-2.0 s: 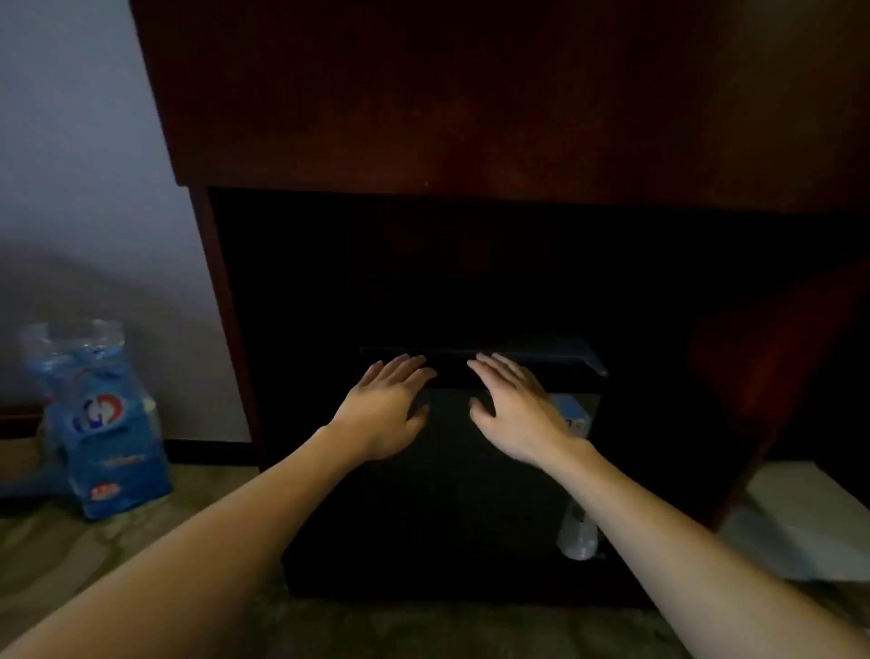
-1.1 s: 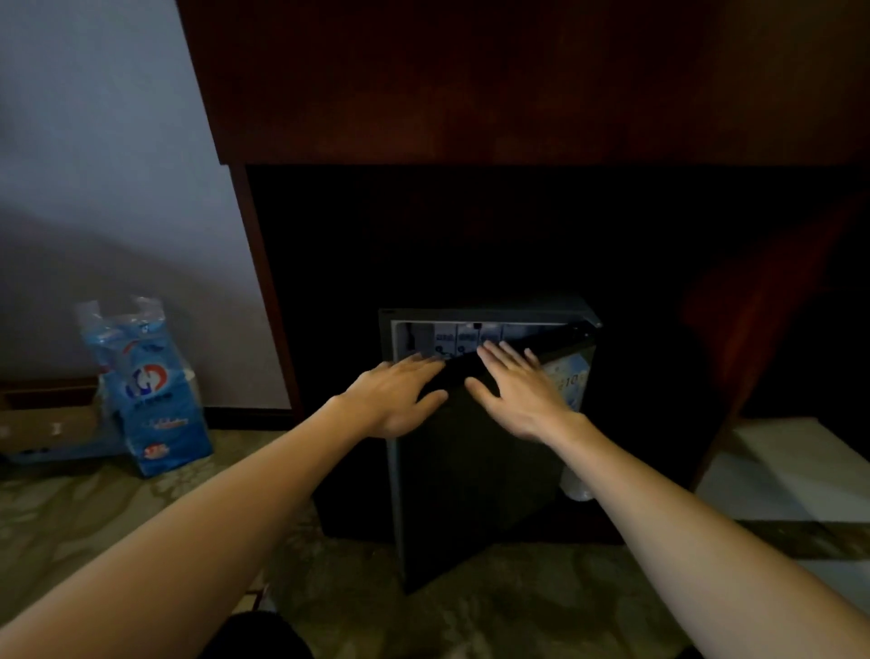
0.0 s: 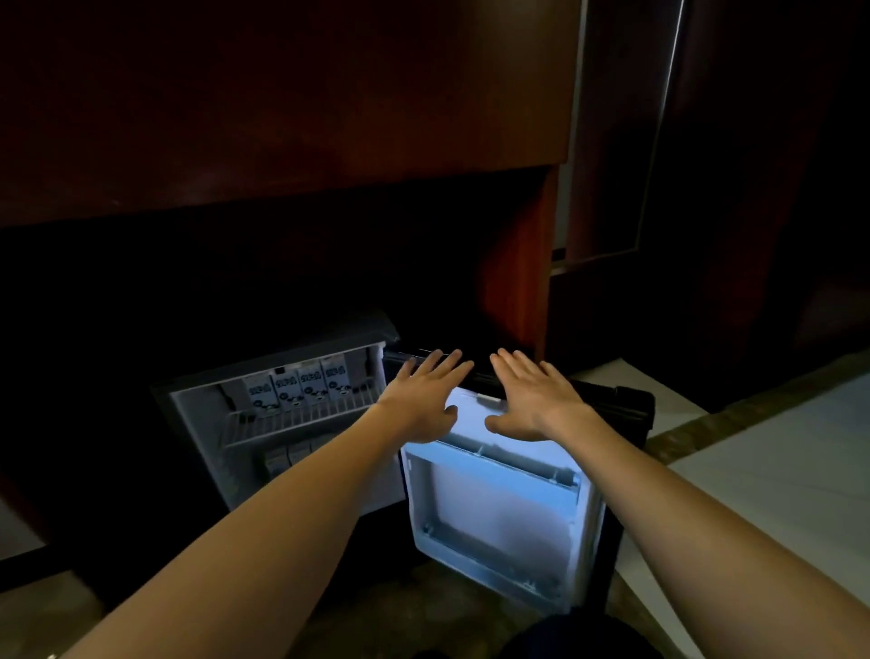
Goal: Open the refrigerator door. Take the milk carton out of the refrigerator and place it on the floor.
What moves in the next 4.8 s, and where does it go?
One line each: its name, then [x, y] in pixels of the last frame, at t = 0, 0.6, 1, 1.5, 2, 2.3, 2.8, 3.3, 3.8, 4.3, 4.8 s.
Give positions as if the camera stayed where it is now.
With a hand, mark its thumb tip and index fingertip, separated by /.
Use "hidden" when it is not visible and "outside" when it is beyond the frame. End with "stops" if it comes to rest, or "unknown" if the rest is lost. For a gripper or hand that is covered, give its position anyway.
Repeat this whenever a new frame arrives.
mini fridge door: [506, 482] [519, 482] [520, 443] stops
small milk carton: [336, 376] [336, 376] [336, 376] [336, 376] [333, 372] [334, 380] [291, 402] [278, 432] [276, 444] [282, 444] [262, 458]
small milk carton: [313, 382] [313, 382] [313, 382] [313, 382] [313, 382] [313, 382] [313, 382] [313, 382] [310, 380] [313, 387] [299, 427]
left hand: [455, 403]/[469, 354] [404, 412]/[418, 363] [297, 447]/[308, 402] [301, 439]/[305, 401] [305, 454]/[305, 415] [304, 443]/[300, 409] [294, 422]/[294, 410] [279, 451]/[271, 439] [278, 462]/[270, 443] [281, 466]/[276, 439] [258, 474]/[260, 452]
right hand: [488, 417]/[494, 350] [443, 406]/[436, 361] [331, 429]/[326, 388] [337, 414]/[338, 392] [326, 388]/[339, 376] [334, 395]/[342, 389] [305, 417]/[305, 416] [325, 394]/[328, 383] [315, 393]/[318, 380] [314, 399]/[324, 398] [296, 442]/[313, 430]

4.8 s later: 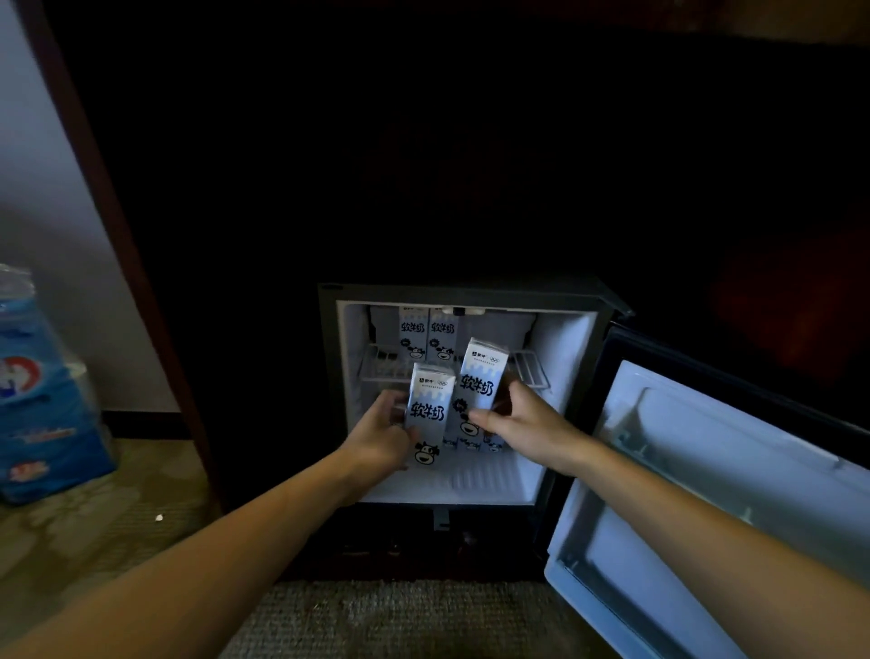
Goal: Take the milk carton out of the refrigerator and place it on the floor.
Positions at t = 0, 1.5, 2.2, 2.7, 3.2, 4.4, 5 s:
small milk carton: [427, 414] outside outside outside outside hidden hidden
small milk carton: [476, 390] outside outside outside outside hidden hidden
left hand: [411, 430]/[418, 404] outside outside outside outside [723, 585]/[700, 504] [465, 415]/[465, 378]
right hand: [466, 408]/[482, 399] outside outside outside outside [815, 605]/[777, 537] [503, 413]/[498, 381]

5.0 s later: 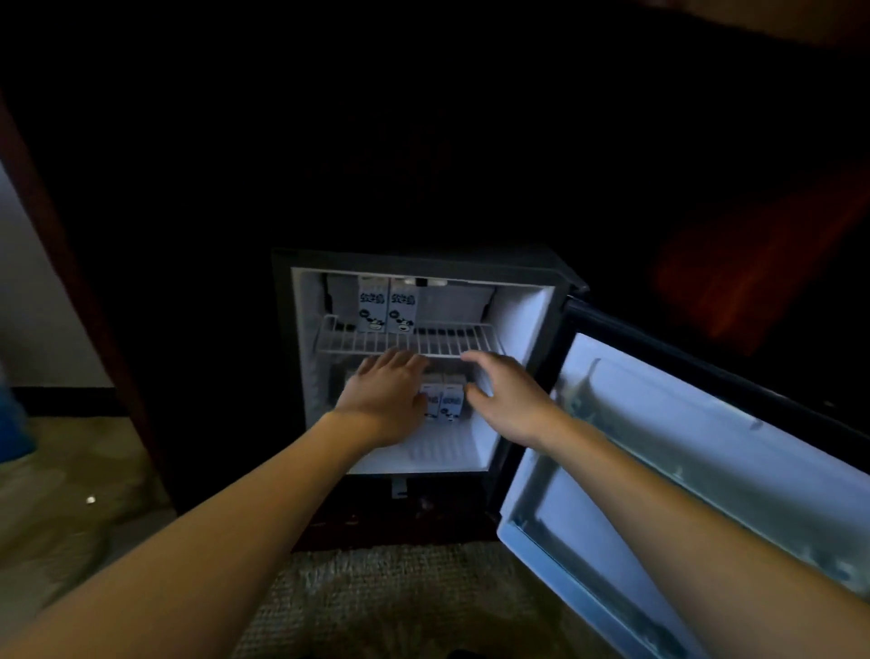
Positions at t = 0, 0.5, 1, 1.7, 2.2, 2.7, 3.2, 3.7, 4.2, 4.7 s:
small milk carton: [372, 303] [372, 303] [371, 300] [391, 337] [546, 416] outside outside outside outside outside
small milk carton: [402, 304] [402, 304] [406, 307] [428, 357] [606, 448] outside outside outside outside outside
left hand: [428, 386]/[428, 350] [377, 359]/[384, 327] [383, 322]/[360, 289] [393, 355]/[386, 331] [557, 404]/[537, 368] outside outside outside outside outside
right hand: [465, 384]/[460, 352] [403, 342]/[416, 309] [405, 320]/[410, 316] [424, 366]/[432, 365] [596, 451]/[611, 374] outside outside outside outside outside

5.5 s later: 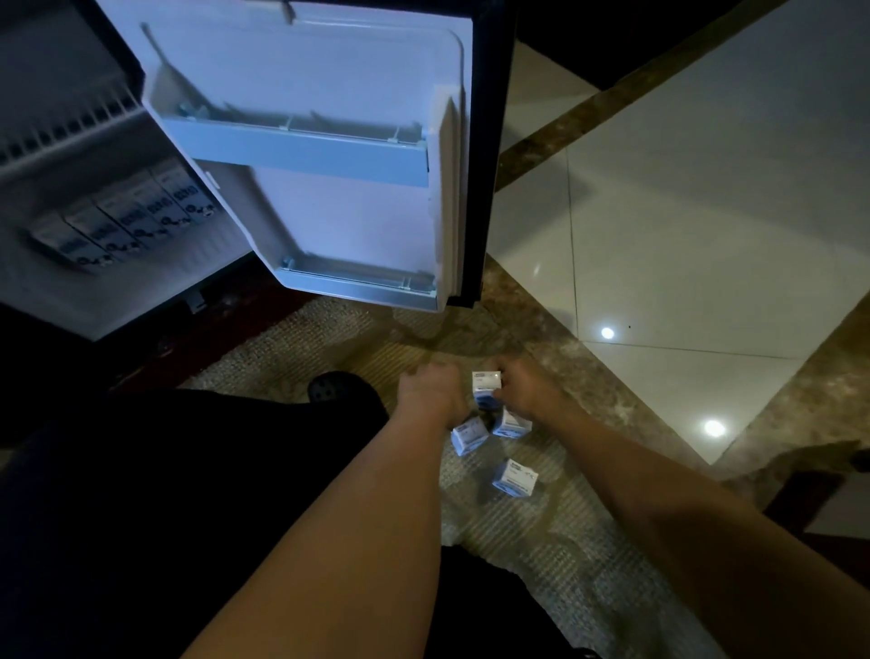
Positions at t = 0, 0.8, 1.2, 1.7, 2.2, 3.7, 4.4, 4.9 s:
small milk carton: [65, 242] [65, 242] [65, 242] [65, 242] [65, 242] [14, 247] [327, 257] [462, 357]
small milk carton: [132, 215] [132, 215] [132, 215] [132, 215] [132, 215] [65, 215] [373, 228] [554, 369]
left hand: [458, 404]/[454, 372] [391, 313]/[390, 264] [135, 268]/[135, 216] outside [53, 264]/[11, 214] [1, 216]/outside [355, 236]/[338, 188] [469, 353]/[473, 326]
right hand: [496, 394]/[492, 378] [428, 310]/[420, 284] [208, 230]/[199, 190] [32, 238]/[28, 208] [54, 233]/[42, 204] [74, 205]/[65, 180] [382, 200]/[370, 136] [540, 366]/[538, 333]

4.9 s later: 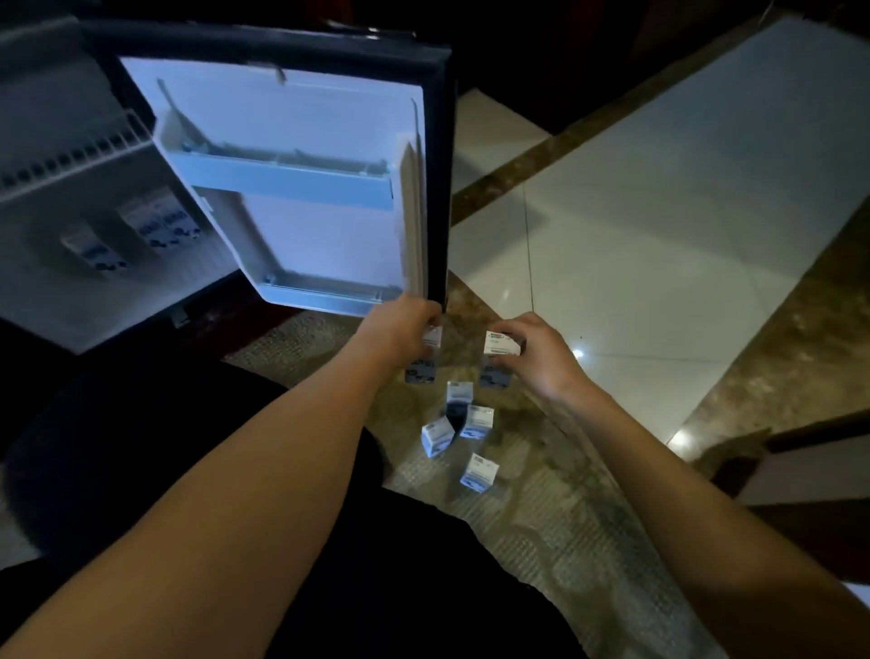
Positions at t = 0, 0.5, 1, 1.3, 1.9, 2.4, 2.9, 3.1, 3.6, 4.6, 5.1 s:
small milk carton: [424, 353] [430, 398] [436, 411] [440, 404] [431, 408] stops
small milk carton: [92, 249] [92, 249] [92, 249] [92, 249] [92, 249] [92, 249] [92, 249] [92, 249] [92, 249] [97, 262] [88, 231]
small milk carton: [499, 359] [514, 425] [501, 437] stops
small milk carton: [147, 226] [147, 226] [147, 226] [147, 226] [147, 226] [147, 226] [147, 226] [147, 226] [147, 226] [143, 248] [119, 206]
left hand: [430, 350]/[433, 327] [426, 404]/[428, 388] [423, 413]/[432, 396] [432, 404]/[439, 385] [363, 304]/[371, 263] [147, 245]/[140, 197] [78, 253]/[60, 216] [88, 259]/[74, 228] [100, 271]/[67, 222] [66, 264]/[86, 237] [74, 208]/[87, 182]
right hand: [491, 360]/[488, 333] [509, 425]/[506, 407] [489, 441]/[490, 425] [491, 433]/[493, 409] [392, 302]/[391, 268] [180, 222]/[173, 188] [91, 229]/[87, 202] [111, 235]/[100, 216] [155, 232]/[110, 205] [141, 244]/[120, 227] [157, 210]/[136, 202]

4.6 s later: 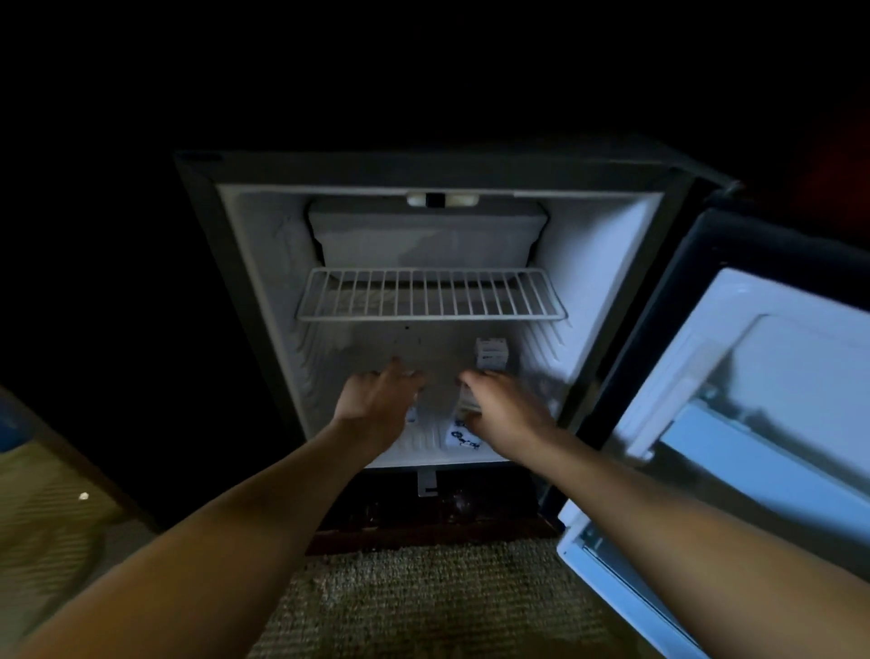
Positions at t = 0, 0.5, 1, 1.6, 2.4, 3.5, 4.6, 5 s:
small milk carton: [406, 399] [529, 477] hidden outside outside hidden hidden hidden
small milk carton: [466, 416] [707, 559] hidden outside outside hidden hidden hidden
small milk carton: [492, 357] [492, 357] [492, 357] [492, 357] [492, 357] [492, 357] [492, 357] [488, 375]
left hand: [388, 397]/[420, 375] [553, 455]/[584, 419] outside outside outside outside [435, 416]/[446, 377] [415, 442]/[430, 402]
right hand: [468, 413]/[458, 382] [714, 554]/[729, 555] unknown

